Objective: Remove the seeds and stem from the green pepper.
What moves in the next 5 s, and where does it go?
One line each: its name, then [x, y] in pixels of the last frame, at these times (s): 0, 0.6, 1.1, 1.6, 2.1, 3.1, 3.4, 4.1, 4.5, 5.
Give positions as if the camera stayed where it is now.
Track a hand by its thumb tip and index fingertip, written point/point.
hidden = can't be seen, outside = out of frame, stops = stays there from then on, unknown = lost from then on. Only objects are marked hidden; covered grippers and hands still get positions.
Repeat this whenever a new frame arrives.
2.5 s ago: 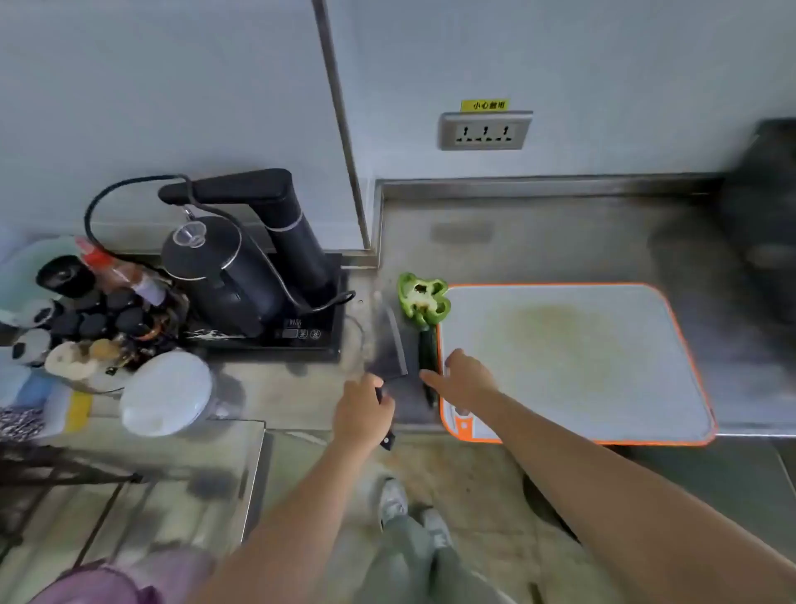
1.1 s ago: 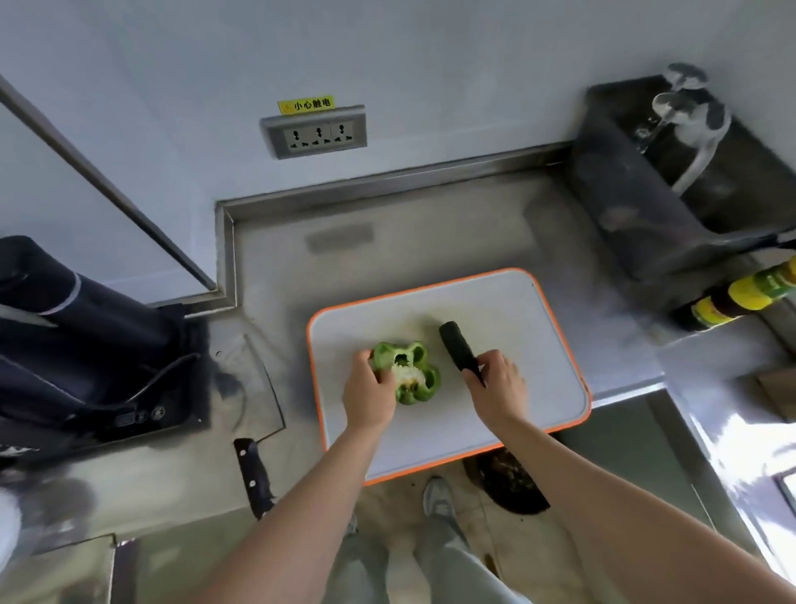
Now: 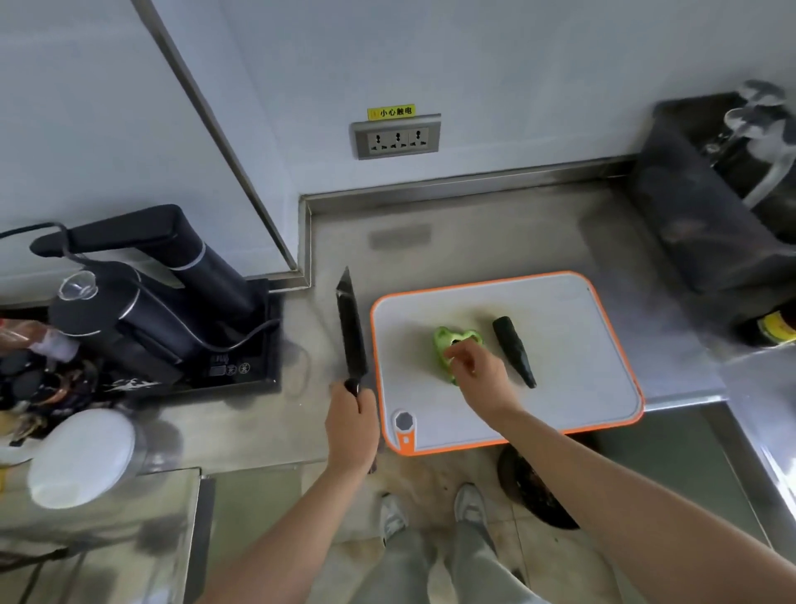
cleaver with black handle: [352, 342] [524, 331] [485, 348] [466, 333] [461, 331] [476, 313] [519, 307] [670, 380] [687, 450] [662, 535]
green bell pepper piece: [455, 349] [464, 356] [446, 352] [447, 351] [445, 349] [433, 355] [468, 366] [608, 436] [616, 482] [599, 521]
left hand: [361, 387]/[361, 394] [434, 353]/[440, 353] [452, 351]/[434, 337] [455, 352]/[435, 339] [451, 354]/[437, 339] [440, 356]/[421, 338] [478, 363]/[460, 342] [591, 418]/[612, 417] [614, 474]/[617, 471] [597, 516]/[600, 521]
right hand: [459, 360]/[449, 357] [536, 353]/[536, 351] [499, 370]/[504, 366] [488, 378]/[487, 352] [485, 381]/[481, 357] [487, 351]/[490, 366] [514, 349]/[520, 358] [615, 422]/[644, 402] [647, 479]/[657, 472] [657, 566]/[652, 570]

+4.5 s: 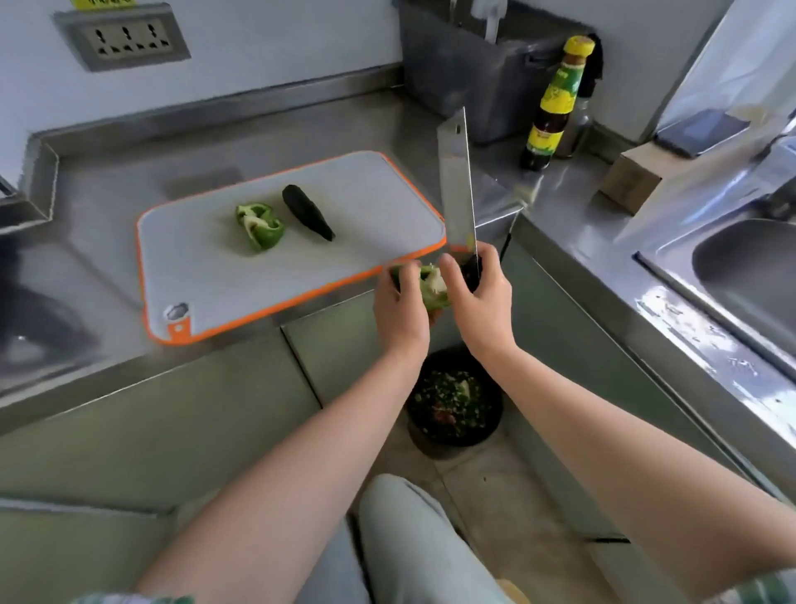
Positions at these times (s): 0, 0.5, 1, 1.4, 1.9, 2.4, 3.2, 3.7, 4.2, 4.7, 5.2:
cleaver with black handle: [459, 199] [484, 319] [468, 364] [455, 362] [456, 369] [450, 367] [451, 370] [449, 384] [451, 387] [453, 381] [451, 379]
green bell pepper piece: [428, 286] [450, 364] [452, 380] [455, 387] [453, 389] [452, 386] [454, 394] stops
left hand: [413, 265]/[423, 272] [442, 355]/[450, 362] [451, 367]/[454, 379] [456, 373]/[456, 389] [453, 378]/[457, 391] [453, 375]/[455, 389] [449, 393]/[455, 393] [448, 396]/[454, 392] [447, 392]/[453, 392] [436, 386]/[447, 396] [438, 387]/[449, 399]
right hand: [445, 258]/[455, 253] [500, 366]/[498, 373] [496, 412]/[494, 410] [482, 409]/[478, 397] [479, 411]/[478, 406] [476, 407]/[471, 396] [472, 407]/[465, 400] [472, 414]/[464, 401] [474, 415]/[469, 403] [478, 414]/[476, 402] [474, 407]/[478, 404]

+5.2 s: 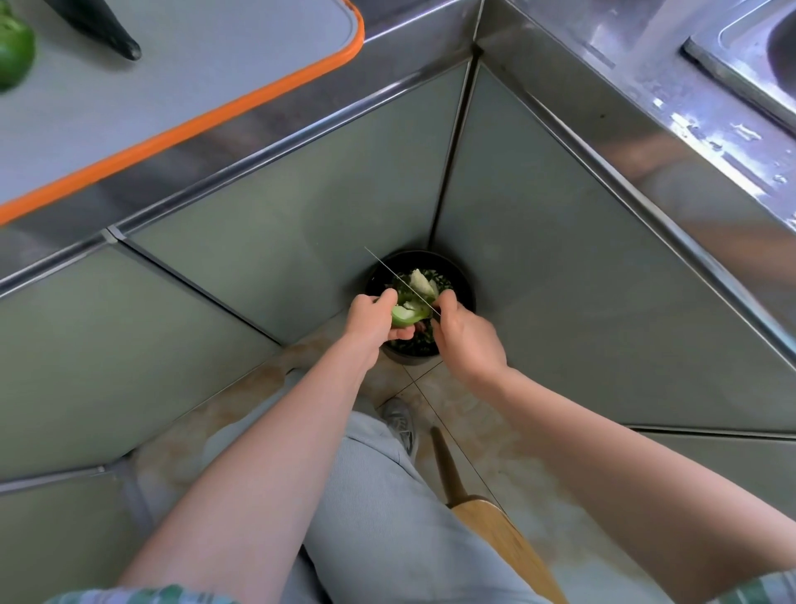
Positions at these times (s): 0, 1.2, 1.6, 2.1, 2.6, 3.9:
cleaver with black handle: [407, 285] [428, 300] [436, 298] [442, 301] [425, 307] [428, 289]
green bell pepper piece: [409, 308] [374, 280] [379, 279] [391, 279] [389, 287] [410, 293]
left hand: [391, 299]/[406, 312] [377, 287]/[374, 280] [381, 289]/[375, 279] [396, 289]/[386, 282] [403, 287]/[402, 296] [413, 297]/[420, 296]
right hand: [438, 317]/[443, 313] [462, 325]/[479, 338] [472, 324]/[487, 337] [473, 333]/[483, 341] [468, 339]/[462, 329] [467, 330]/[452, 307]

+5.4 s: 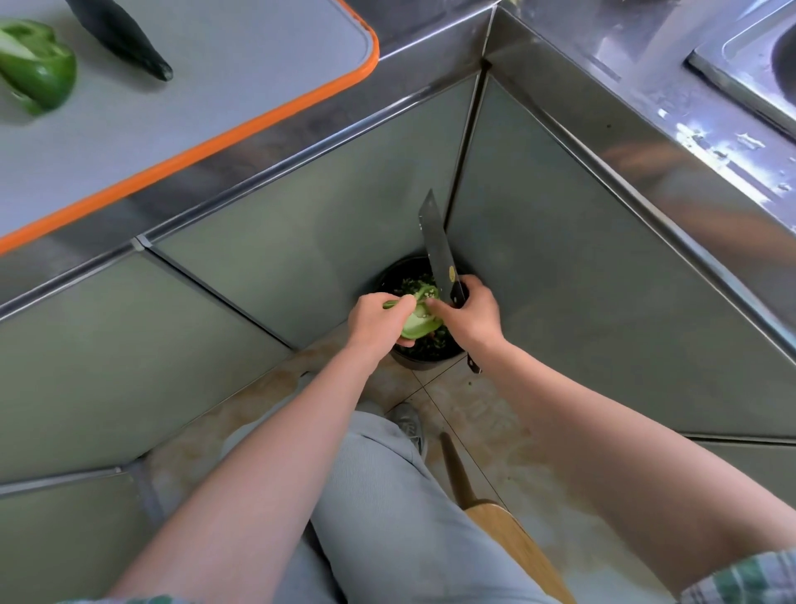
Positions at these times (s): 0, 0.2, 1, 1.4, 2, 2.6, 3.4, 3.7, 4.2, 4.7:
cleaver with black handle: [440, 255] [428, 250] [427, 263] [449, 263] [450, 277] [450, 286] [452, 195] [268, 89] outside [160, 4]
green bell pepper piece: [419, 314] [413, 309] [411, 276] [425, 275] [425, 270] [422, 264] [390, 234] [88, 127] outside outside
green bell pepper piece: [35, 65] [35, 65] [35, 65] [35, 65] [35, 65] [35, 65] [35, 65] [35, 65] [35, 65] [64, 33]
left hand: [412, 304]/[417, 314] [407, 297]/[408, 304] [415, 297]/[404, 266] [435, 295]/[417, 268] [443, 293]/[420, 268] [444, 288]/[417, 266] [353, 243]/[375, 239] outside outside [99, 68]/[13, 16]
right hand: [427, 299]/[444, 284] [442, 303]/[443, 279] [453, 305]/[443, 283] [464, 309]/[454, 287] [472, 325]/[459, 299] [474, 333]/[461, 300] [480, 290]/[473, 283] [329, 189]/[326, 185] [185, 94]/[178, 87] [210, 87]/[198, 76]

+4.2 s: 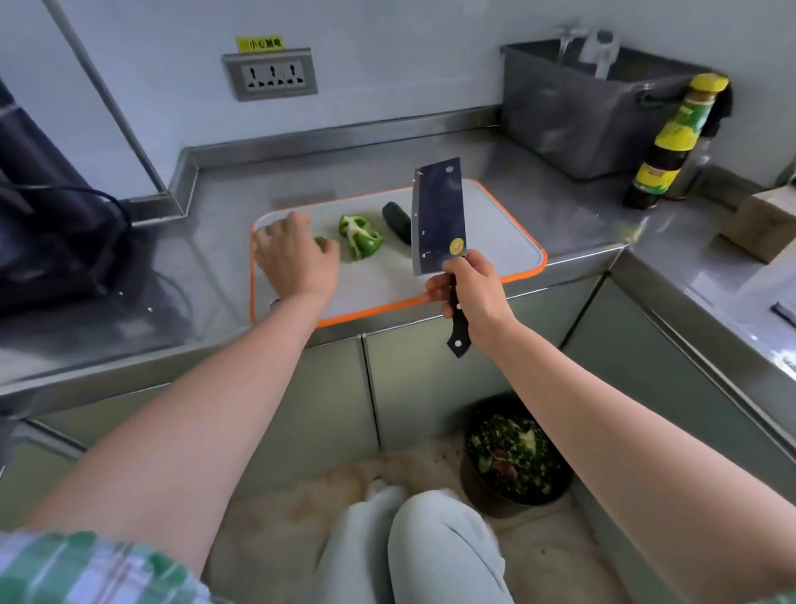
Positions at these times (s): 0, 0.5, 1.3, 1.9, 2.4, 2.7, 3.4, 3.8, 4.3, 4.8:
cleaver with black handle: [440, 230] [448, 231] [602, 284] [587, 371] [537, 400] [535, 404] [522, 410] [517, 412] stops
green bell pepper piece: [317, 245] [300, 256] stops
green bell pepper piece: [361, 235] [374, 224] [525, 316] [548, 436] [517, 414] [520, 422] [531, 438] stops
left hand: [319, 238]/[305, 222] [388, 243]/[356, 214] [538, 322]/[506, 311] [537, 433]/[543, 429] [521, 403]/[510, 406] [527, 409]/[516, 413] [533, 431]/[535, 432] [526, 428]/[525, 427] [526, 430]/[522, 427] [529, 437]/[530, 437]
right hand: [448, 271]/[449, 268] [454, 267]/[452, 262] [554, 332]/[573, 337] [578, 417]/[588, 418] [573, 455]/[571, 439] [573, 453]/[567, 441] [559, 457]/[553, 443] [560, 463]/[552, 443] [557, 464]/[547, 442] [553, 456]/[546, 447]

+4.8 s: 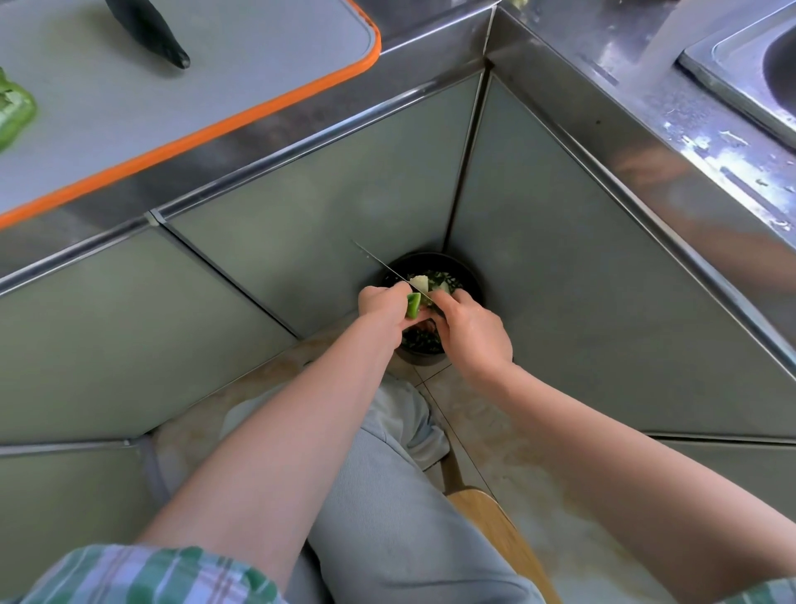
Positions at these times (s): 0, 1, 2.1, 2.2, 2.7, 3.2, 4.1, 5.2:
cleaver with black handle: [400, 276] [413, 265] [404, 253] [409, 251] [409, 247] [434, 243] [439, 274] [438, 295]
green bell pepper piece: [417, 299] [414, 291] [405, 279] [407, 279] [409, 281] [406, 270] [394, 280] [378, 273]
left hand: [414, 296]/[417, 295] [411, 287]/[417, 287] [402, 286]/[401, 276] [402, 286]/[407, 275] [403, 286]/[405, 275] [408, 274]/[409, 266] [386, 296]/[394, 280] [372, 279]/[367, 261]
right hand: [440, 309]/[434, 302] [450, 305]/[443, 291] [441, 305]/[434, 286] [444, 303]/[438, 290] [438, 299]/[436, 291] [456, 287]/[455, 283] [464, 295]/[477, 310] [467, 305]/[477, 325]

